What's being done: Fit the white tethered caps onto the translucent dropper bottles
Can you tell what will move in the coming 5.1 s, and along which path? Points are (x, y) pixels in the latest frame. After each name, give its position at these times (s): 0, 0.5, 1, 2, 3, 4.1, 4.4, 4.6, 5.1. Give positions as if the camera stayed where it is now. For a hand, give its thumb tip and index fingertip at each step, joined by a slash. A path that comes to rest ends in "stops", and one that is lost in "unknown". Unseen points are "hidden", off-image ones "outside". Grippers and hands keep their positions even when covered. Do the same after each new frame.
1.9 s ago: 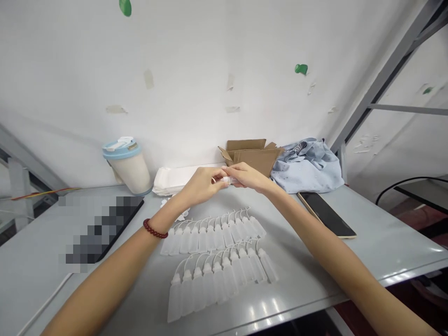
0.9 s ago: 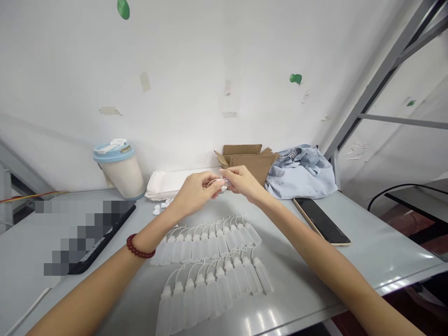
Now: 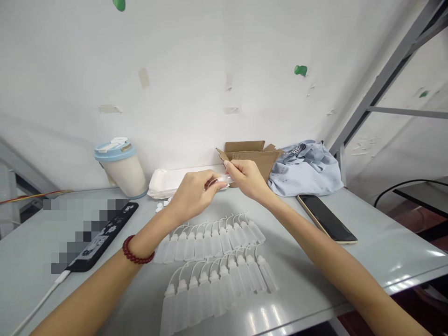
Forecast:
translucent dropper bottle: (227, 180) (226, 179) (232, 186) (239, 191) hidden hidden hidden hidden hidden
translucent dropper bottle: (256, 231) (256, 231) (256, 231) (257, 233) (220, 200) stops
small white cap: hidden hidden (194, 200) (205, 197) (212, 192) (217, 196) stops
left hand: (225, 181)/(219, 191) (215, 181)/(216, 182) (191, 203)/(195, 200) (203, 201)/(207, 200) (216, 196)/(214, 191) (219, 197)/(219, 197) (219, 198)/(223, 201) (220, 198)/(223, 198) (217, 195)/(221, 200)
right hand: (226, 163)/(234, 178) (228, 162)/(236, 177) (235, 175)/(238, 181) (256, 228)/(264, 224) (217, 206)/(224, 205) (216, 208)/(218, 206) (217, 209)/(218, 206) (217, 209)/(220, 207) (217, 208)/(223, 208)

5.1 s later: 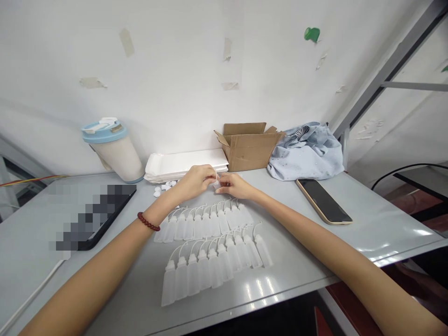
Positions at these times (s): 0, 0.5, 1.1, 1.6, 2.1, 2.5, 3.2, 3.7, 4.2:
translucent dropper bottle: (216, 185) (215, 184) (214, 187) (214, 186) (215, 187) (214, 186) (215, 184) (217, 183) (233, 175)
small white cap: (213, 179) (213, 179) (210, 185) hidden hidden hidden hidden (213, 183) (229, 175)
left hand: (215, 178)/(219, 183) (213, 180)/(215, 182) (213, 184)/(204, 192) (214, 183)/(203, 192) (213, 186)/(205, 192) (215, 183)/(203, 193) (214, 181)/(204, 191) (211, 181)/(207, 190) (191, 189)/(193, 188)
right hand: (215, 192)/(221, 191) (214, 192)/(224, 191) (213, 194)/(223, 193) (214, 193)/(225, 194) (215, 193)/(224, 194) (215, 193)/(224, 194) (216, 191)/(225, 193) (219, 188)/(225, 190) (238, 181)/(242, 179)

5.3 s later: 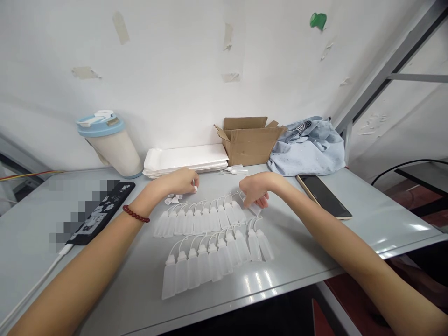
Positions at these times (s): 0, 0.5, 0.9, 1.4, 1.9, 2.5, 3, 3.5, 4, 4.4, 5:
translucent dropper bottle: (252, 205) (217, 181) stops
small white cap: (195, 188) (205, 179) (209, 176) (211, 177) hidden hidden hidden (212, 177) hidden hidden hidden
left hand: (192, 190)/(195, 190) (205, 182)/(205, 182) (213, 176)/(212, 182) (213, 177)/(215, 179) (215, 177)/(208, 184) (216, 175)/(209, 182) (216, 177)/(214, 177) (213, 177)/(216, 179) (214, 176)/(213, 181) (214, 176)/(204, 185) (215, 176)/(206, 184)
right hand: (248, 208)/(258, 207) (216, 182)/(222, 185) (214, 186)/(219, 188) (213, 188)/(220, 189) (214, 188)/(217, 188) (217, 187)/(217, 188) (217, 187)/(217, 188) (216, 186)/(218, 188) (216, 187)/(218, 188) (216, 186)/(220, 188) (216, 186)/(225, 187)

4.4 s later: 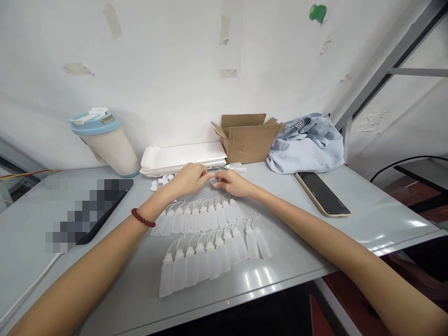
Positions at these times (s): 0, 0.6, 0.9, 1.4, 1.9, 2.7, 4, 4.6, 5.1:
translucent dropper bottle: (213, 179) (213, 179) (213, 179) (213, 179) (212, 179) (213, 174) (236, 170) (236, 172) (242, 175)
small white cap: hidden hidden hidden hidden (207, 179) (211, 174) (232, 170) (231, 171) (233, 175)
left hand: (212, 174)/(202, 184) (213, 174)/(204, 182) (211, 175)/(207, 181) (213, 176)/(202, 186) (210, 169)/(202, 183) (215, 172)/(210, 183) (195, 164)/(195, 168) (188, 179)/(188, 178) (197, 180)/(195, 181)
right hand: (214, 185)/(218, 187) (214, 184)/(223, 185) (215, 184)/(221, 187) (215, 184)/(220, 188) (214, 183)/(216, 186) (215, 174)/(218, 183) (238, 174)/(237, 171) (240, 174)/(244, 175) (238, 208)/(254, 207)

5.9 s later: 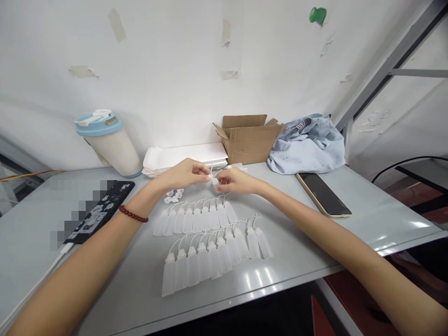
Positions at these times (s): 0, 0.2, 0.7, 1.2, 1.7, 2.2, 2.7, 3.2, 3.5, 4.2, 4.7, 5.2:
right hand: (218, 188)/(227, 187) (216, 189)/(224, 190) (216, 191)/(217, 189) (216, 189)/(217, 186) (217, 188)/(217, 187) (217, 189)/(216, 187) (217, 189)/(217, 187) stops

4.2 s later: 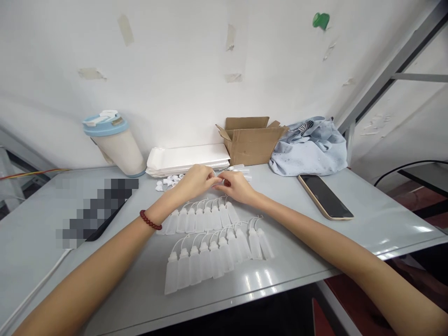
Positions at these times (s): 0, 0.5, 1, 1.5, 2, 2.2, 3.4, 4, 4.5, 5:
translucent dropper bottle: (219, 181) (220, 178) (220, 177) (220, 183) (218, 176) (220, 176) (224, 164) (238, 170) (240, 171) (243, 174)
translucent dropper bottle: (233, 214) (233, 214) (233, 214) (233, 214) (233, 214) (233, 214) (233, 214) (233, 214) (233, 214) (235, 205)
small white cap: hidden hidden (221, 175) hidden hidden hidden (227, 157) (235, 170) hidden hidden
small white cap: hidden hidden hidden hidden hidden hidden hidden hidden (189, 184) (198, 180)
left hand: (221, 177)/(213, 186) (217, 177)/(221, 181) (221, 184)/(219, 186) (218, 189)/(215, 189) (215, 180)/(213, 182) (216, 179)/(214, 180) (223, 175)/(218, 177) (177, 180)/(180, 182) (185, 187)/(188, 187) (194, 183)/(197, 184)
right hand: (213, 186)/(219, 186) (215, 183)/(222, 185) (216, 182)/(221, 185) (222, 184)/(223, 185) (220, 170)/(230, 181) (220, 168)/(231, 177) (224, 164)/(224, 168) (240, 172)/(237, 170) (236, 179)/(239, 180) (235, 209)/(247, 210)

